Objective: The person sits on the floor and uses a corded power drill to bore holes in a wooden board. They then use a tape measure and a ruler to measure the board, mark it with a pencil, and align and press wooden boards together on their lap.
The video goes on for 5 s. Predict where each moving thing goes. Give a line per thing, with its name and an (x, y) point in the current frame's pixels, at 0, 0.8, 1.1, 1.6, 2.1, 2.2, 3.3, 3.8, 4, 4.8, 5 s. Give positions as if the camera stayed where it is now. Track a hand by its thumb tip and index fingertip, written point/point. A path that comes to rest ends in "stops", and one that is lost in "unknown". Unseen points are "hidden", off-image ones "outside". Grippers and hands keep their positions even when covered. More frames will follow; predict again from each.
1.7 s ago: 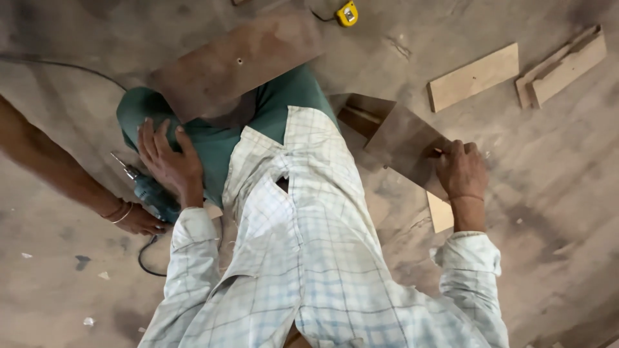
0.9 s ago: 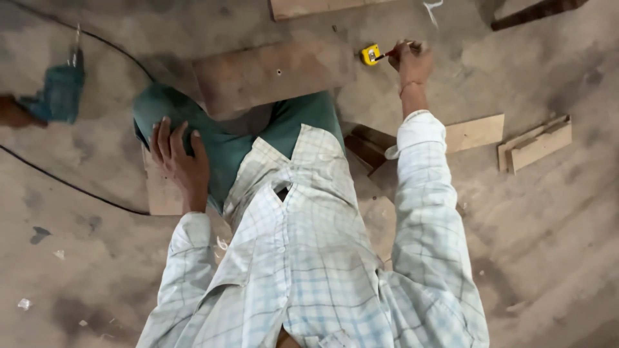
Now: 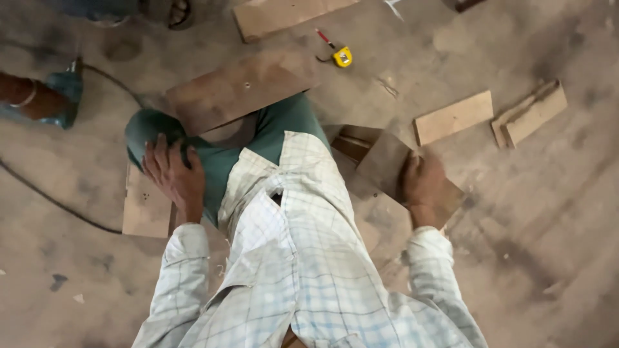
dark wooden drawer with stained bottom: (392, 169) (401, 171) (407, 169) (407, 156) (410, 138) (406, 139) (389, 142) (390, 141) (392, 141) (403, 149) (404, 151)
dark wooden drawer with drilled hole: (244, 89) (244, 89) (244, 89) (244, 89) (244, 89) (244, 89) (244, 89) (244, 89) (244, 89) (247, 39) (248, 42)
left hand: (188, 147)/(178, 140) (253, 151)/(245, 150) (254, 146)/(251, 148) (254, 155)/(256, 155) (261, 163)/(261, 158) (260, 158)/(259, 152) (221, 122)/(216, 117) (223, 111)/(219, 105) (241, 104)/(240, 98) (267, 59)/(271, 4) (265, 59)/(270, 4)
right hand: (413, 151)/(422, 146) (475, 174)/(462, 165) (437, 164)/(445, 162) (435, 144)/(437, 150) (445, 116)/(451, 119) (437, 124)/(448, 120) (382, 177)/(401, 123) (381, 170)/(405, 125) (382, 167)/(406, 124) (380, 169)/(398, 126) (378, 170)/(399, 128)

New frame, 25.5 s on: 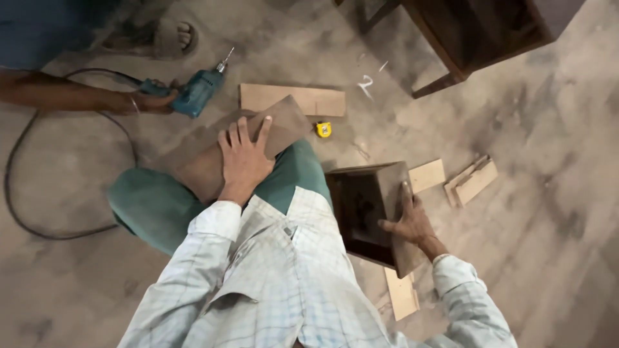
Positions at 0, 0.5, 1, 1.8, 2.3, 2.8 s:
dark wooden drawer with stained bottom: (375, 215) (440, 135) (433, 89) (435, 76) (428, 64) (431, 69)
dark wooden drawer with drilled hole: (242, 150) (244, 147) (245, 153) (252, 158) (253, 157) (254, 153)
right hand: (381, 224)/(407, 183) (467, 172)/(471, 171) (435, 134)/(422, 121) (417, 105)/(406, 102) (405, 85)/(397, 98) (413, 81)/(403, 99)

